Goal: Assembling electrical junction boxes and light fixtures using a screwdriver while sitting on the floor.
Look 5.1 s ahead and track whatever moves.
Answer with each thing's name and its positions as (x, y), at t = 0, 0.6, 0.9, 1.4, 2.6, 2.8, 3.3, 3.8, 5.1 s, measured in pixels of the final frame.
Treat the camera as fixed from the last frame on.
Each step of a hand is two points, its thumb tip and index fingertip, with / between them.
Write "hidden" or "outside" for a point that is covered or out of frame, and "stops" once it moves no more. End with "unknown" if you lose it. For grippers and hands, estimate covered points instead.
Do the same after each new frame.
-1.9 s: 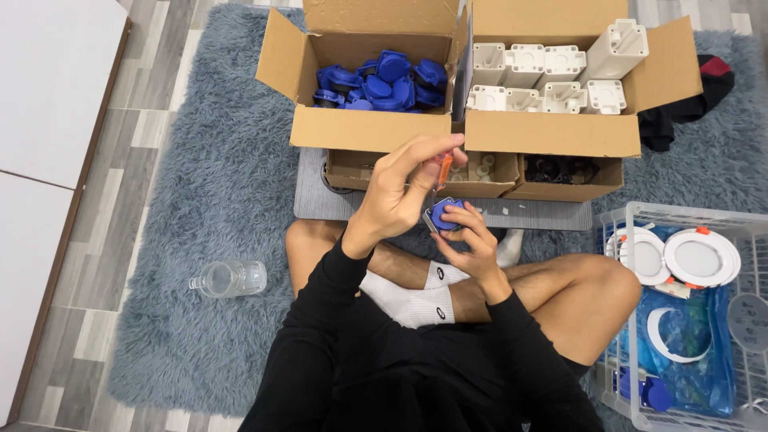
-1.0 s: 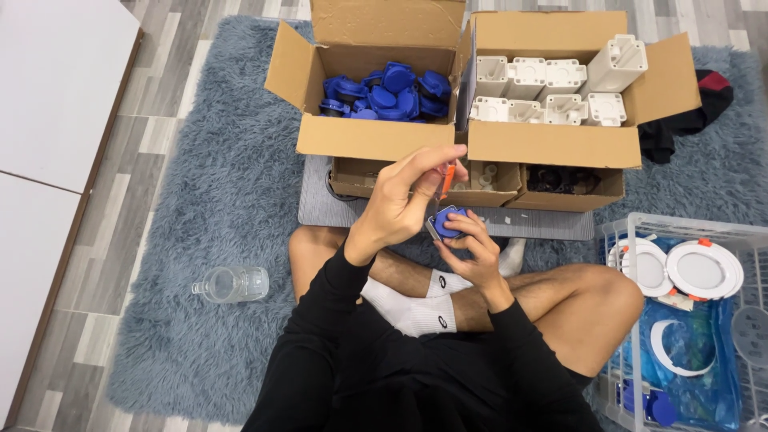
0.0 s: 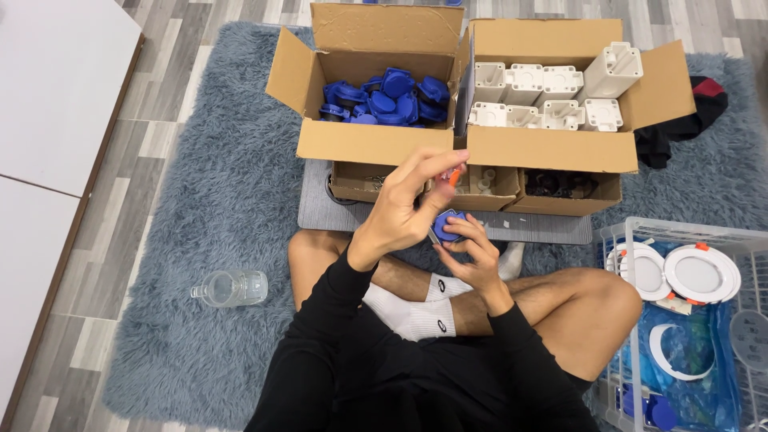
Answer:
left hand: (457, 191)/(467, 153) (461, 188)/(464, 151) (455, 184)/(468, 151) (459, 186)/(470, 150) (467, 190)/(465, 146) (459, 181)/(470, 148) (450, 176)/(469, 149) (444, 174)/(462, 143) (443, 173)/(465, 144)

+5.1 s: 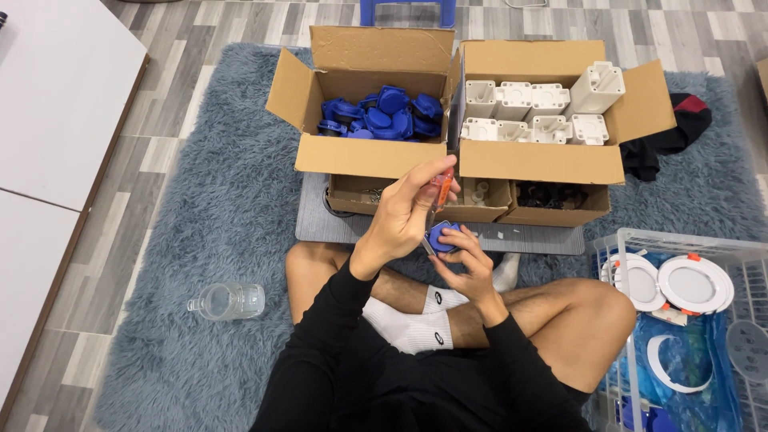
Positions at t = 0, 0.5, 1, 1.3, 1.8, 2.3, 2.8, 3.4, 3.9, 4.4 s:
left hand: (435, 186)/(456, 158) (437, 187)/(455, 159) (451, 200)/(456, 163) (446, 192)/(455, 161) (445, 191)/(455, 159) (442, 189)/(449, 156) (442, 191)/(449, 156) (436, 187)/(452, 156) (444, 193)/(452, 158) (450, 198)/(449, 157)

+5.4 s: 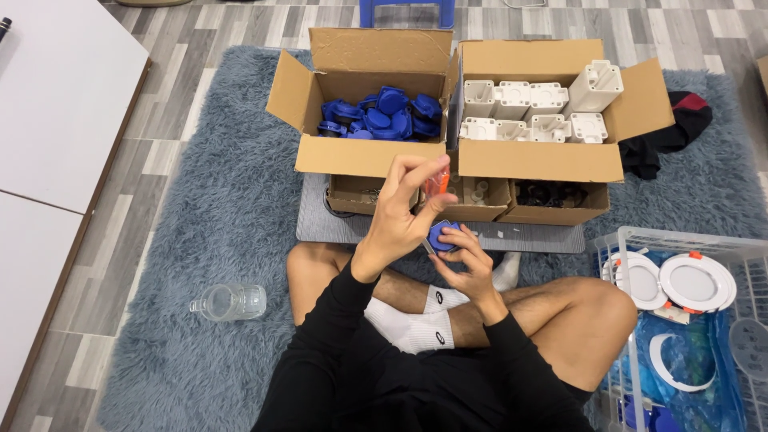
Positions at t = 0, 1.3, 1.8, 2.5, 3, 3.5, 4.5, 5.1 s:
orange-handled screwdriver: (438, 188) (421, 212) (431, 214) (432, 204) (391, 293) (429, 301) (431, 318) (431, 318)
white junction box with blue socket cap: (442, 238) (442, 238) (444, 236) (442, 239) (439, 242) (448, 245) (441, 296) (441, 294)
left hand: (455, 197)/(449, 157) (449, 198)/(445, 156) (447, 200)/(442, 156) (442, 216)/(443, 193) (406, 302)/(413, 300) (432, 306)/(433, 298) (424, 284)/(443, 275) (426, 292)/(436, 272)
right hand: (430, 253)/(440, 256) (427, 252)/(438, 255) (429, 249)/(440, 254) (430, 251)/(439, 256) (430, 257)/(448, 240) (437, 255)/(464, 230) (439, 314)/(453, 274) (447, 309)/(455, 276)

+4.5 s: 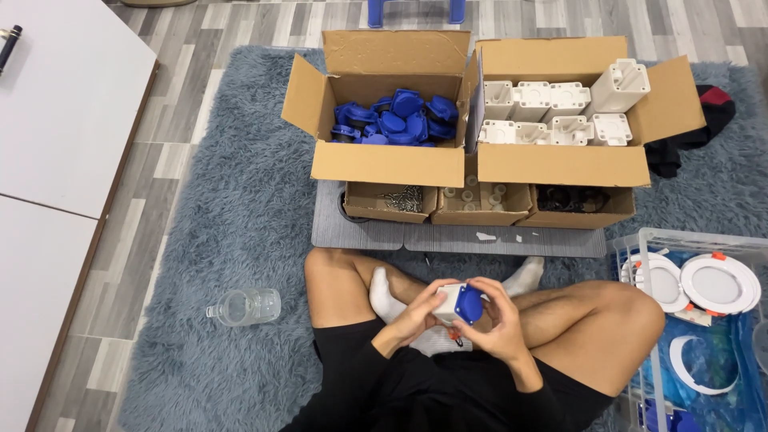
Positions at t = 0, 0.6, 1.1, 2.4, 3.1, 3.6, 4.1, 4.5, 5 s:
left hand: (440, 293)/(458, 283) (443, 302)/(451, 280) (449, 317)/(451, 281) (446, 313)/(447, 280) (445, 312)/(447, 284) (446, 317)/(447, 282) (446, 320)/(453, 291) (448, 322)/(448, 285) (453, 327)/(450, 289)
right hand: (456, 324)/(470, 283) (465, 318)/(471, 284) (466, 311)/(467, 278) (456, 328)/(456, 292) (452, 329)/(458, 284) (455, 323)/(457, 289) (459, 323)/(464, 280) (458, 324)/(460, 289) (464, 311)/(461, 286)

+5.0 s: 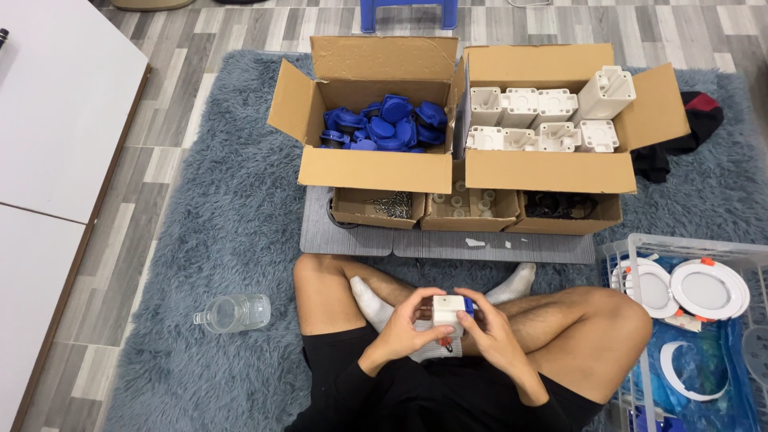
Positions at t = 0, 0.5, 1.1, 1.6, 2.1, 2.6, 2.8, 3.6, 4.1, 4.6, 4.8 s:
left hand: (448, 333)/(444, 294) (444, 331)/(442, 291) (431, 307)/(442, 293) (447, 340)/(445, 303) (435, 310)/(445, 297) (444, 345)/(448, 301) (442, 333)/(442, 289) (446, 340)/(444, 296) (443, 335)/(446, 299) (443, 338)/(443, 293) (447, 348)/(446, 301)
right hand: (458, 316)/(455, 291) (458, 323)/(457, 287) (450, 332)/(450, 304) (465, 315)/(456, 293) (453, 336)/(451, 304) (463, 314)/(458, 290) (454, 327)/(456, 292) (458, 323)/(458, 293) (459, 324)/(457, 292) (456, 332)/(455, 298) (466, 318)/(458, 297)

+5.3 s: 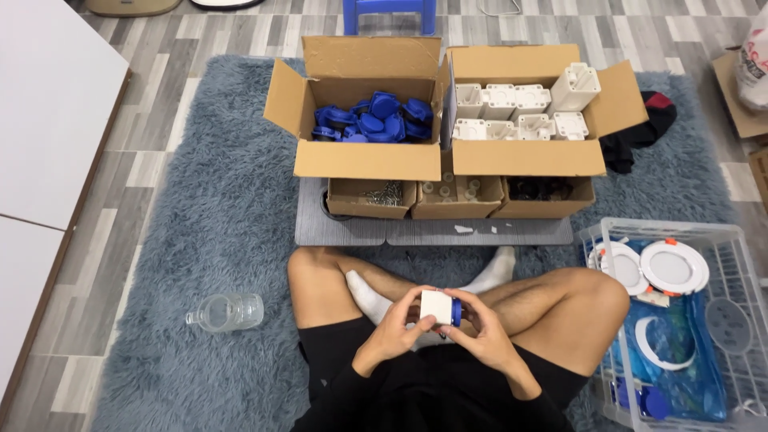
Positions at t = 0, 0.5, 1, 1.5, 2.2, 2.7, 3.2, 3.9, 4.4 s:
white junction box with blue socket cap: (440, 308) (427, 337) (426, 331) (428, 326) (443, 323) (444, 322) (440, 328) (443, 323) (438, 311)
left hand: (433, 321)/(435, 290) (423, 362)/(421, 326) (421, 355)/(410, 304) (422, 336)/(419, 306) (444, 349)/(433, 301) (435, 337)/(432, 299) (439, 349)/(434, 313) (438, 332)/(438, 303) (431, 319)/(429, 286)
right hand: (445, 333)/(445, 291) (436, 331)/(426, 310) (425, 341)/(426, 310) (433, 334)/(431, 305) (446, 339)/(444, 309) (439, 342)/(447, 308) (457, 321)/(444, 301) (441, 339)/(445, 300) (438, 325)/(441, 290)

